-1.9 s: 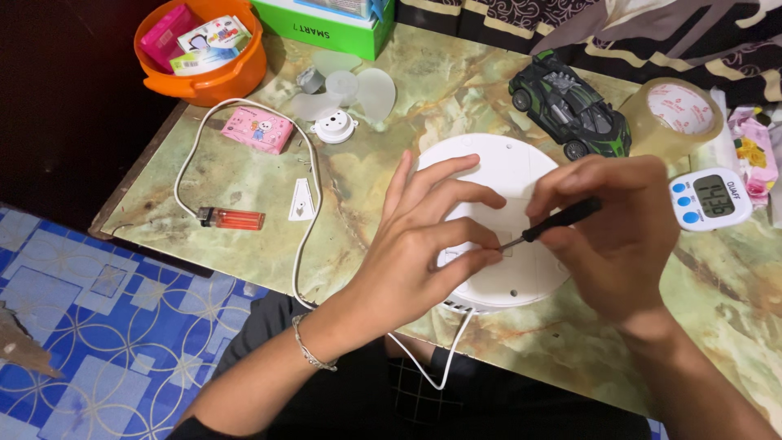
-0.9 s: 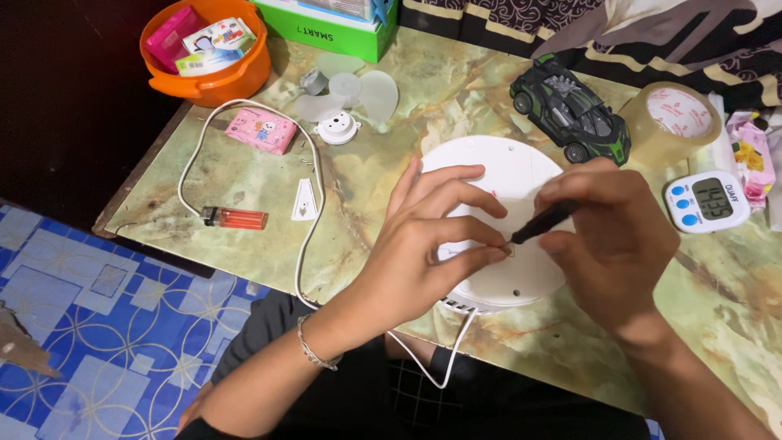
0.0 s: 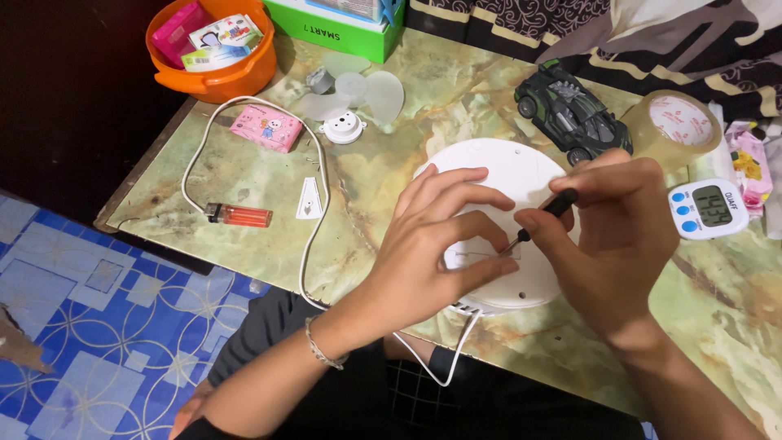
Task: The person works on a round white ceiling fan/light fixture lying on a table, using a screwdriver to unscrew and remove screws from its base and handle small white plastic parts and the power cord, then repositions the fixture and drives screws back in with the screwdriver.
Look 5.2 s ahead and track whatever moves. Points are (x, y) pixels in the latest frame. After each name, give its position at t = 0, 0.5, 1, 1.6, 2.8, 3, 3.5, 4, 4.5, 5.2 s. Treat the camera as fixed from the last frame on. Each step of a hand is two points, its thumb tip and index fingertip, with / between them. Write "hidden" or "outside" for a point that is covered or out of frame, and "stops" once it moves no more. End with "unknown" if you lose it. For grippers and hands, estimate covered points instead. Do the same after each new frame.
black-handled screwdriver: (544, 218) (532, 218) (541, 223) (539, 222) (534, 222) (536, 219) (524, 219) (529, 225) (536, 224) (558, 229)
left hand: (507, 270)/(497, 255) (499, 264)/(506, 254) (505, 264)/(502, 251) (502, 260)/(507, 254) (506, 263)/(504, 252) (507, 261)/(510, 250) (509, 262)/(497, 252) (510, 266)/(506, 251) (517, 256)/(504, 247) (534, 258)/(524, 232)
right hand: (522, 214)/(577, 180) (535, 217)/(556, 177) (522, 229)/(576, 190) (535, 218)/(580, 190) (547, 217)/(564, 187) (537, 220)/(577, 190) (541, 226)/(563, 184) (530, 229)/(567, 202) (547, 218)/(571, 182) (527, 227)/(583, 202)

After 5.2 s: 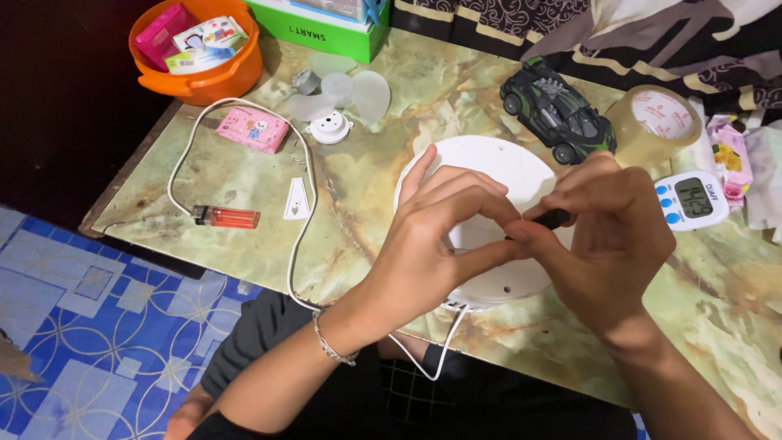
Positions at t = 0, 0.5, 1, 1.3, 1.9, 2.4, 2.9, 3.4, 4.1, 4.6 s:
black-handled screwdriver: (541, 224) (526, 235) (532, 226) (518, 234) (512, 235) (522, 240) (516, 239) (523, 243) (533, 237) (522, 234)
left hand: (520, 252)/(509, 227) (513, 255)/(511, 241) (516, 260)/(501, 231) (508, 259)/(503, 241) (503, 254)/(514, 229) (467, 226)/(462, 190) (473, 243)/(477, 215) (465, 236)/(469, 212) (503, 269)/(491, 237) (519, 250)/(503, 239)
right hand: (512, 222)/(565, 197) (529, 220)/(547, 208) (498, 227)/(533, 208) (522, 244)/(534, 213) (557, 259)/(508, 212) (555, 254)/(544, 224) (521, 236)/(562, 221) (547, 255)/(532, 227) (516, 252)/(560, 246) (516, 261)/(532, 222)

